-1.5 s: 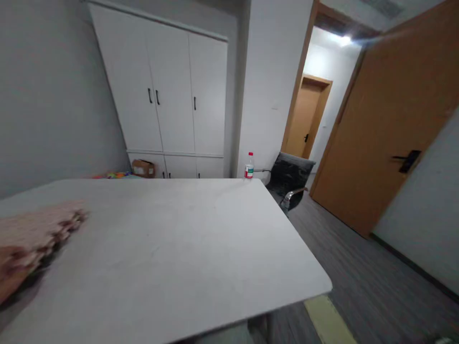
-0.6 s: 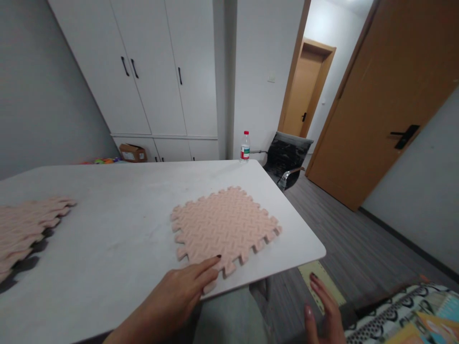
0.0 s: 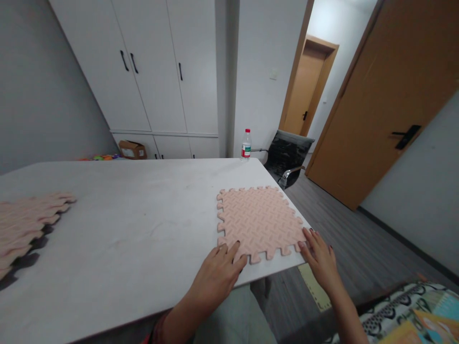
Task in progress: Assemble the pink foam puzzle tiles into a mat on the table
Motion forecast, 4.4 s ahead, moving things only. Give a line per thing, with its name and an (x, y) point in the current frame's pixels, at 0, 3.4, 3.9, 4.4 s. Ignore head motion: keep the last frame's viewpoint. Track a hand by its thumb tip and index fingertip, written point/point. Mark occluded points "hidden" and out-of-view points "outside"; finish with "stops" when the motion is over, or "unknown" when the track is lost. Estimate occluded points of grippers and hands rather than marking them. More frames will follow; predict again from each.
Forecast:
pink foam puzzle tile: (22, 226) hidden hidden (181, 240)
right hand: (303, 246)/(305, 231) (229, 262)/(224, 245) (232, 261)/(223, 249) (230, 221)/(222, 205)

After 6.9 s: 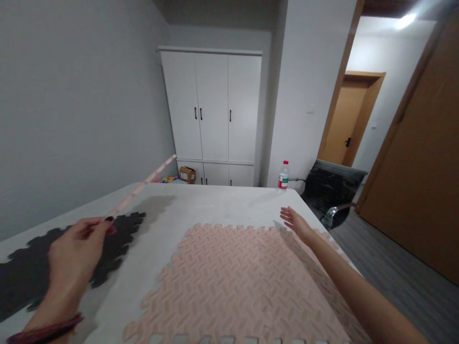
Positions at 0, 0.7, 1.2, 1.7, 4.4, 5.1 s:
pink foam puzzle tile: (142, 186) (290, 211) (283, 210) stops
dark gray foam puzzle tile: (43, 260) (43, 260) (43, 260) (43, 260) hidden (229, 208)
left hand: (106, 222)/(108, 222) (265, 221)/(262, 219) (267, 224)/(263, 222) (269, 225)/(271, 216) unknown
right hand: (288, 208)/(280, 209) (318, 213)/(319, 212) (309, 216)/(312, 211) (308, 217)/(309, 212) unknown

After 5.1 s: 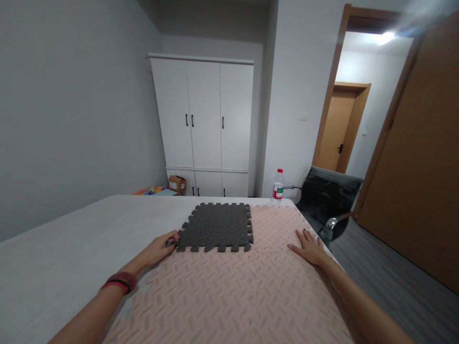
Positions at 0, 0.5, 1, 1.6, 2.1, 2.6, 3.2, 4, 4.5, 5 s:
left hand: (175, 245)/(178, 243) (182, 242)/(180, 244) (182, 247)/(179, 246) (206, 242)/(210, 231) (246, 240)/(250, 230) (251, 231)/(251, 221) (254, 220)/(252, 213) (255, 214)/(254, 207) (257, 218)/(255, 210) (258, 242)/(257, 231)

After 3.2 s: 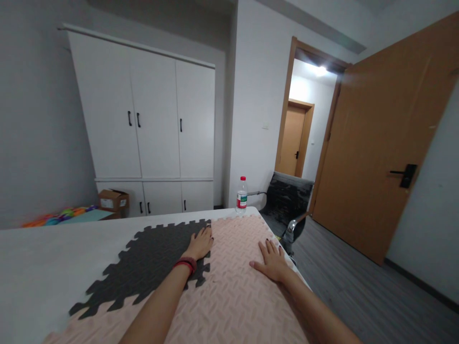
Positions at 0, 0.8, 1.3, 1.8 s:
left hand: (214, 241)/(213, 232) (216, 232)/(215, 224) (217, 239)/(216, 229) (215, 272)/(215, 256)

